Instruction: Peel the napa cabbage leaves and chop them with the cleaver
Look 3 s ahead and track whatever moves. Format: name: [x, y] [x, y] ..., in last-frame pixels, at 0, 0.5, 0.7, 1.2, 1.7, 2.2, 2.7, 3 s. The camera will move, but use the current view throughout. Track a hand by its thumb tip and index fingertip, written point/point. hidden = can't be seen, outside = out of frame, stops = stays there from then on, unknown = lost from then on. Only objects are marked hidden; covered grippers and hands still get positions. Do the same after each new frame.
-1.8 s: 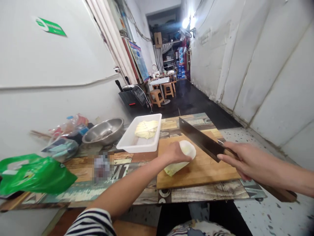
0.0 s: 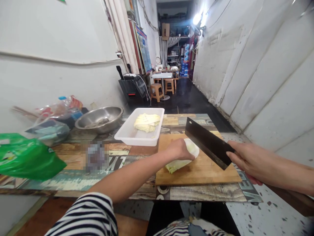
napa cabbage head: [183, 156] [183, 156] [184, 157] [181, 162] [177, 161] [157, 152] [160, 153] [157, 151]
cleaver with wooden handle: [225, 152] [226, 152] [228, 154] [216, 154] [196, 151] [200, 126] [195, 133] [204, 138]
round cabbage root slice: hidden hidden hidden hidden [200, 148] [200, 148] [200, 148] [191, 148]
left hand: [195, 159]/[184, 148] [195, 160]/[185, 149] [195, 161]/[185, 150] [193, 166]/[183, 152] [188, 165]/[183, 156] [159, 161]/[159, 140] [160, 165]/[165, 142] [148, 157]/[161, 145]
right hand: [228, 154]/[230, 160] [231, 154]/[232, 161] [230, 157]/[231, 163] [218, 160]/[215, 162] [196, 162]/[194, 163] [201, 135]/[203, 131] [189, 144]/[190, 140] [177, 156]/[179, 146]

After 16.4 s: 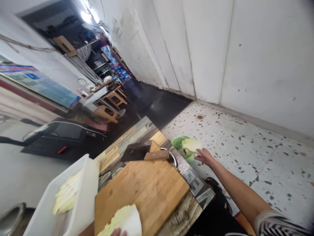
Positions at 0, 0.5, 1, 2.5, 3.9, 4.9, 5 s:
napa cabbage head: hidden [131, 215] [134, 210] [138, 187] [137, 193] [140, 196] [142, 191]

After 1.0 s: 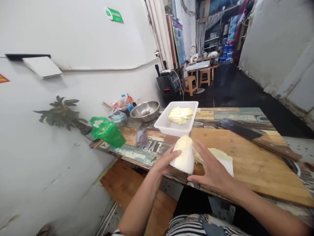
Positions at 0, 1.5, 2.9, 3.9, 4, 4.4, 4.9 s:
napa cabbage head: [184, 155] [199, 147] [194, 149] [193, 153] [196, 153] [199, 155] [189, 154]
cabbage leaf: hidden hidden hidden hidden hidden [214, 154] [214, 141]
left hand: [182, 150]/[185, 145] [185, 135]/[200, 134] [183, 146]/[197, 143] [182, 143]/[195, 144] [186, 142]/[198, 142] [192, 149]/[208, 147] [179, 142]/[199, 149]
right hand: [191, 175]/[194, 143] [204, 166]/[206, 135] [223, 161]/[212, 152] [222, 153]/[216, 141] [214, 165]/[208, 143] [217, 165]/[211, 143] [229, 146]/[218, 131]

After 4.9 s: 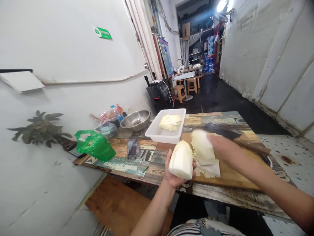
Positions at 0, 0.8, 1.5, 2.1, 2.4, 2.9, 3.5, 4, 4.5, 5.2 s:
napa cabbage head: [182, 160] [195, 154] [189, 157] [198, 150] [194, 156] [194, 150] [193, 151] [190, 172] [193, 156] [193, 156]
cabbage leaf: hidden hidden hidden hidden [210, 136] [203, 139] hidden hidden hidden hidden
cabbage leaf: hidden hidden hidden hidden hidden hidden hidden [215, 133] [205, 139] hidden
left hand: [171, 148]/[190, 153] [185, 144]/[201, 144] [179, 148]/[191, 145] [187, 144]/[201, 146] [184, 146]/[199, 150] [186, 147]/[188, 139] [185, 141]/[195, 140] [184, 155]/[202, 163] [188, 149]/[194, 143] [188, 146]/[187, 138]
right hand: [216, 147]/[205, 135] [200, 166]/[199, 143] [208, 153]/[202, 144] [206, 162]/[203, 140] [223, 132]/[217, 126] [202, 166]/[198, 144] [204, 163]/[200, 148] [233, 124]/[228, 121] [202, 169]/[196, 146] [210, 152]/[203, 147]

